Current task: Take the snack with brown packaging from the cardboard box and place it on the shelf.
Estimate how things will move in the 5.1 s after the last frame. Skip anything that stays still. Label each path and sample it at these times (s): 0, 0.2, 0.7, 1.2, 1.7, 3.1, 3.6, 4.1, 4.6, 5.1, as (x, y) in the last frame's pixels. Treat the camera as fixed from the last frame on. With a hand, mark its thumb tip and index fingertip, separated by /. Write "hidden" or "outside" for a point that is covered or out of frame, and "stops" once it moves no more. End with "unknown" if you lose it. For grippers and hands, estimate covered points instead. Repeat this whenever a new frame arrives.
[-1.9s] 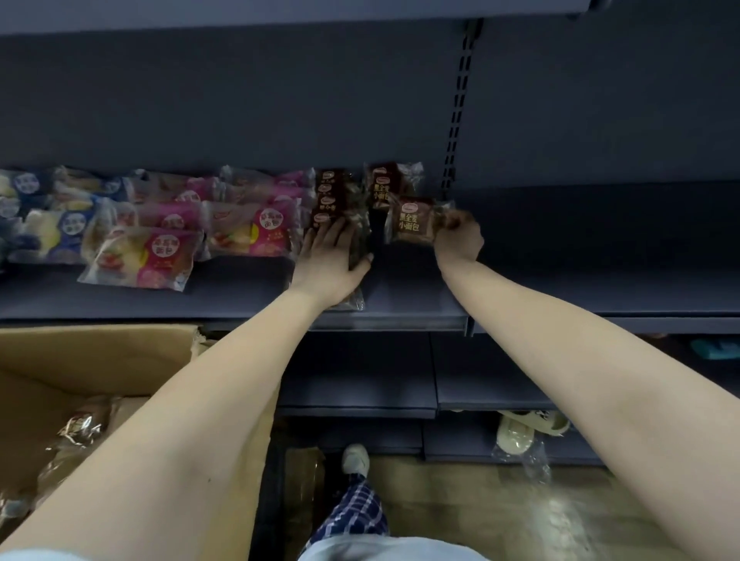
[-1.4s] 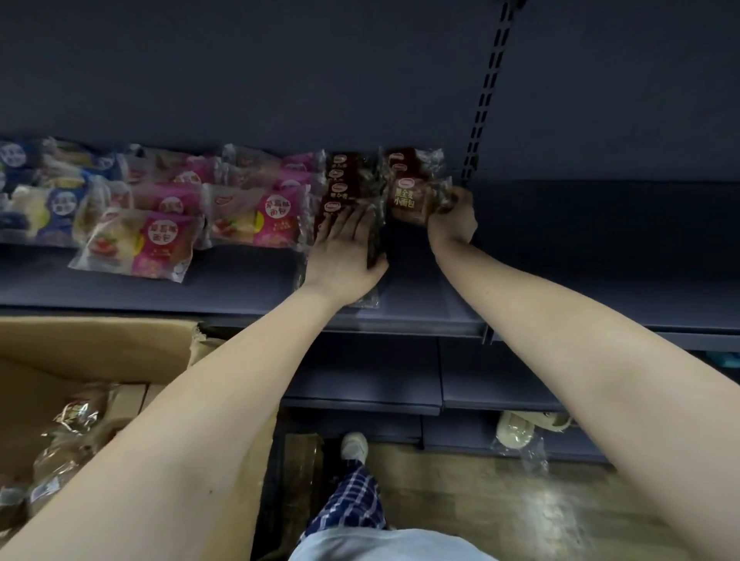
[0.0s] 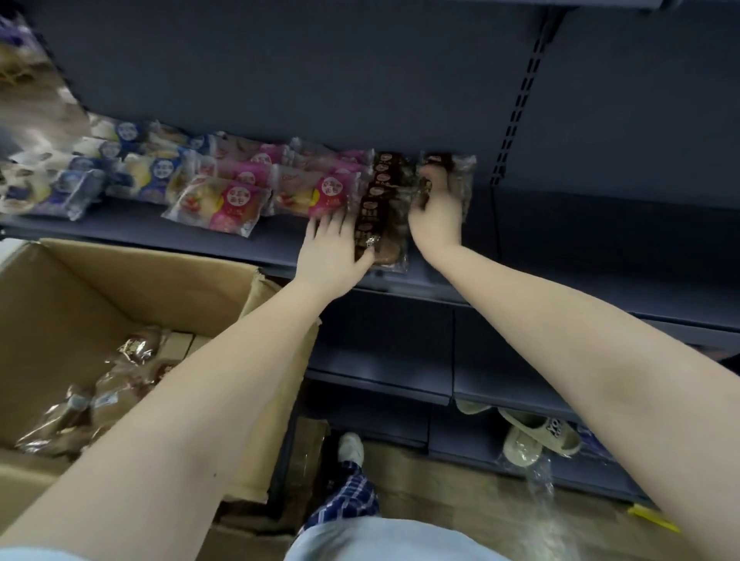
brown-wrapped snack bun: hidden hidden hidden (169, 378) (169, 378) (167, 391) (166, 397) (161, 399) (146, 346) (109, 260)
brown-wrapped snack bun: hidden hidden hidden (117, 413) (117, 413) (143, 423) (143, 427) (124, 440) (107, 393) (77, 323)
left hand: (369, 247)/(348, 209) (335, 254)/(309, 217) (201, 280)/(162, 247) (93, 346)/(55, 316) (107, 380)/(99, 354) (115, 426)/(119, 420) (118, 433)/(119, 420) (117, 428)/(111, 419) (96, 392)/(81, 382) (65, 301)/(51, 308)
right hand: (424, 200)/(419, 171) (386, 207)/(376, 184) (225, 222)/(206, 209) (91, 293)/(72, 280) (92, 328)/(95, 315) (175, 401)/(169, 370) (157, 410)/(169, 383) (136, 415)/(147, 386) (113, 357)/(135, 327) (78, 266)/(100, 238)

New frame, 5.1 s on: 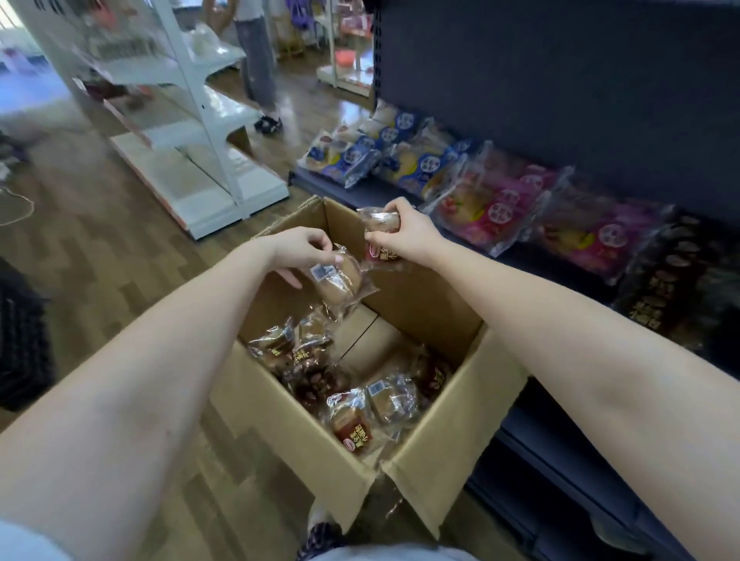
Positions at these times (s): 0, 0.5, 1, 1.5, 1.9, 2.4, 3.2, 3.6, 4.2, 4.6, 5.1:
brown-wrapped snack bun: (382, 236) (498, 211) (718, 252) outside outside outside outside outside outside outside outside
brown-wrapped snack bun: (339, 279) (433, 217) (596, 227) outside outside outside stops
left hand: (343, 259)/(330, 259) (429, 188)/(413, 195) (596, 210)/(592, 200) outside outside outside outside outside outside/(722, 255) stops
right hand: (365, 235)/(382, 215) (480, 199)/(521, 157) (685, 233)/outside outside outside outside outside outside outside outside outside

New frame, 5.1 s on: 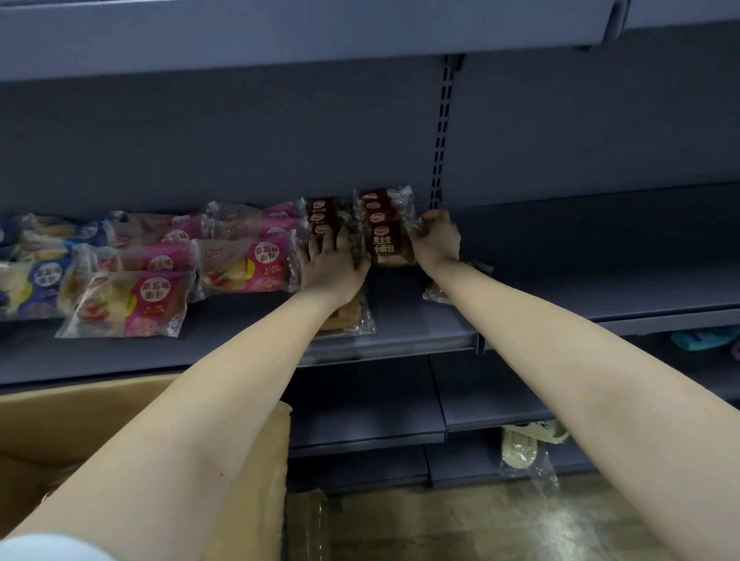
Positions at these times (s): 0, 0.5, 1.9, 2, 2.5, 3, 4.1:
brown-wrapped snack bun: (441, 290) (455, 285) (411, 247) (408, 248) (409, 249) (430, 289) (413, 257)
left hand: (366, 252)/(341, 223) (441, 273)/(418, 256) (385, 260)/(378, 253) (386, 265)/(378, 259) (378, 260)/(367, 256) (408, 230)/(389, 232) (360, 258)/(340, 222)
right hand: (415, 230)/(424, 217) (464, 248)/(464, 252) (447, 247)/(445, 226) (443, 245)/(442, 228) (452, 248)/(447, 224) (422, 245)/(427, 212) (445, 258)/(438, 233)

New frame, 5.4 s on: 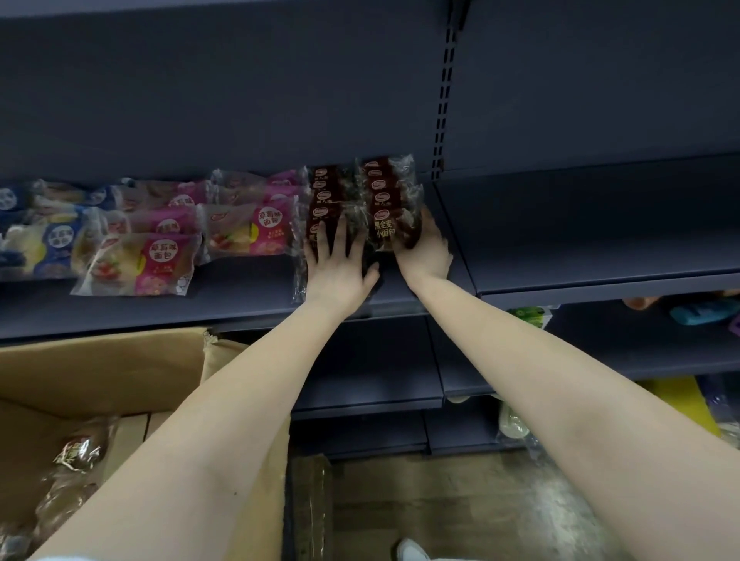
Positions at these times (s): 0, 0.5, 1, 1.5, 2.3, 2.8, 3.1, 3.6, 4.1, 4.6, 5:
brown-wrapped snack bun: hidden hidden hidden hidden (25, 523) (55, 502) (59, 494) (63, 508) (38, 498) outside outside
brown-wrapped snack bun: (79, 450) (79, 450) (79, 450) (79, 450) (79, 450) (78, 450) (89, 450) (103, 455) (124, 446) (29, 382) (33, 295)
left hand: (374, 264)/(359, 227) (376, 255)/(358, 222) (246, 267)/(218, 248) outside (13, 476)/outside (59, 512)/(76, 465) (74, 521)/(63, 477) (68, 528)/(73, 492) (49, 508)/(43, 473) outside outside
right hand: (392, 232)/(425, 203) (398, 241)/(416, 209) (286, 246)/(278, 219) (19, 376)/outside (20, 429)/(4, 411) (79, 464)/(59, 439) (95, 470)/(78, 445) (103, 474)/(99, 438) (113, 477)/(110, 432) outside/(30, 362) (19, 319)/(35, 271)

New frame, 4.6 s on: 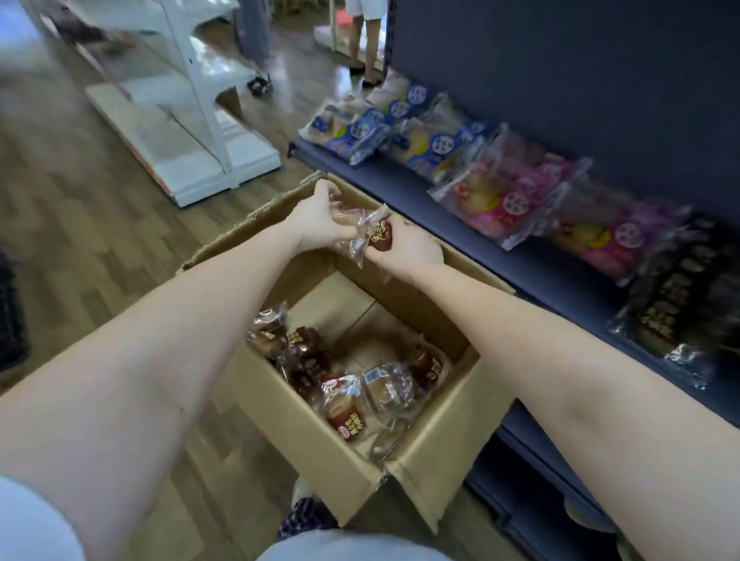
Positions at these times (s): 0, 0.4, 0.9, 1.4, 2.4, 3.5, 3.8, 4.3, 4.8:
brown-wrapped snack bun: (351, 227) (401, 188) (597, 194) outside outside outside outside outside outside
brown-wrapped snack bun: (380, 234) (456, 187) (695, 207) outside outside outside stops
left hand: (356, 229)/(339, 193) (405, 184)/(374, 162) (586, 180)/(541, 154) outside outside outside outside outside (723, 390)/outside
right hand: (363, 244)/(387, 222) (437, 197)/(462, 169) (639, 213)/(683, 188) outside outside outside outside outside outside

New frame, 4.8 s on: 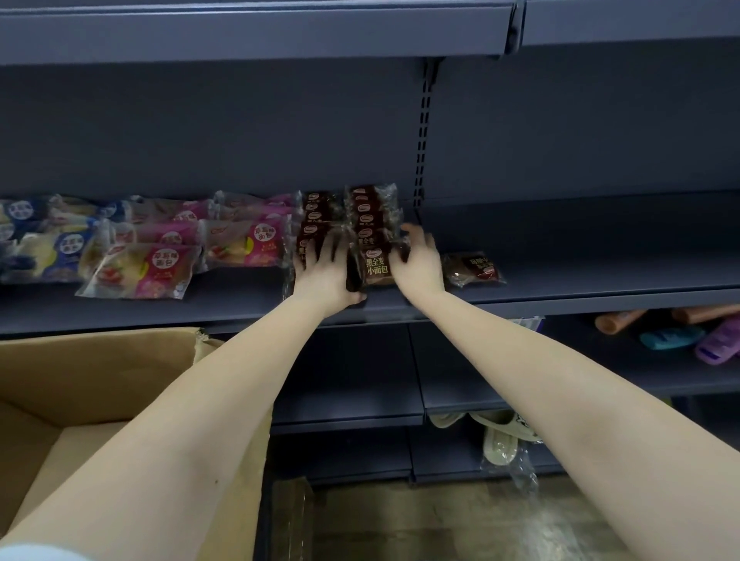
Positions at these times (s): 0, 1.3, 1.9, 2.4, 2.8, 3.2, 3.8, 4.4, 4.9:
brown-wrapped snack bun: (473, 268) (473, 268) (473, 268) (473, 268) (473, 268) (506, 244) (382, 222) (377, 261) (373, 273)
left hand: (365, 295)/(342, 232) (360, 284)/(326, 256) (368, 269)/(335, 220) (425, 268)/(407, 217) (481, 282)/(456, 242) (477, 268)/(470, 223) (367, 254)/(356, 202) (331, 288)/(331, 242) (323, 283)/(325, 237)
right hand: (395, 251)/(401, 226) (379, 268)/(397, 235) (374, 268)/(395, 230) (460, 235)/(471, 208) (523, 265)/(529, 239) (507, 249)/(521, 226) (390, 212)/(393, 194) (374, 249)/(366, 207) (356, 267)/(362, 216)

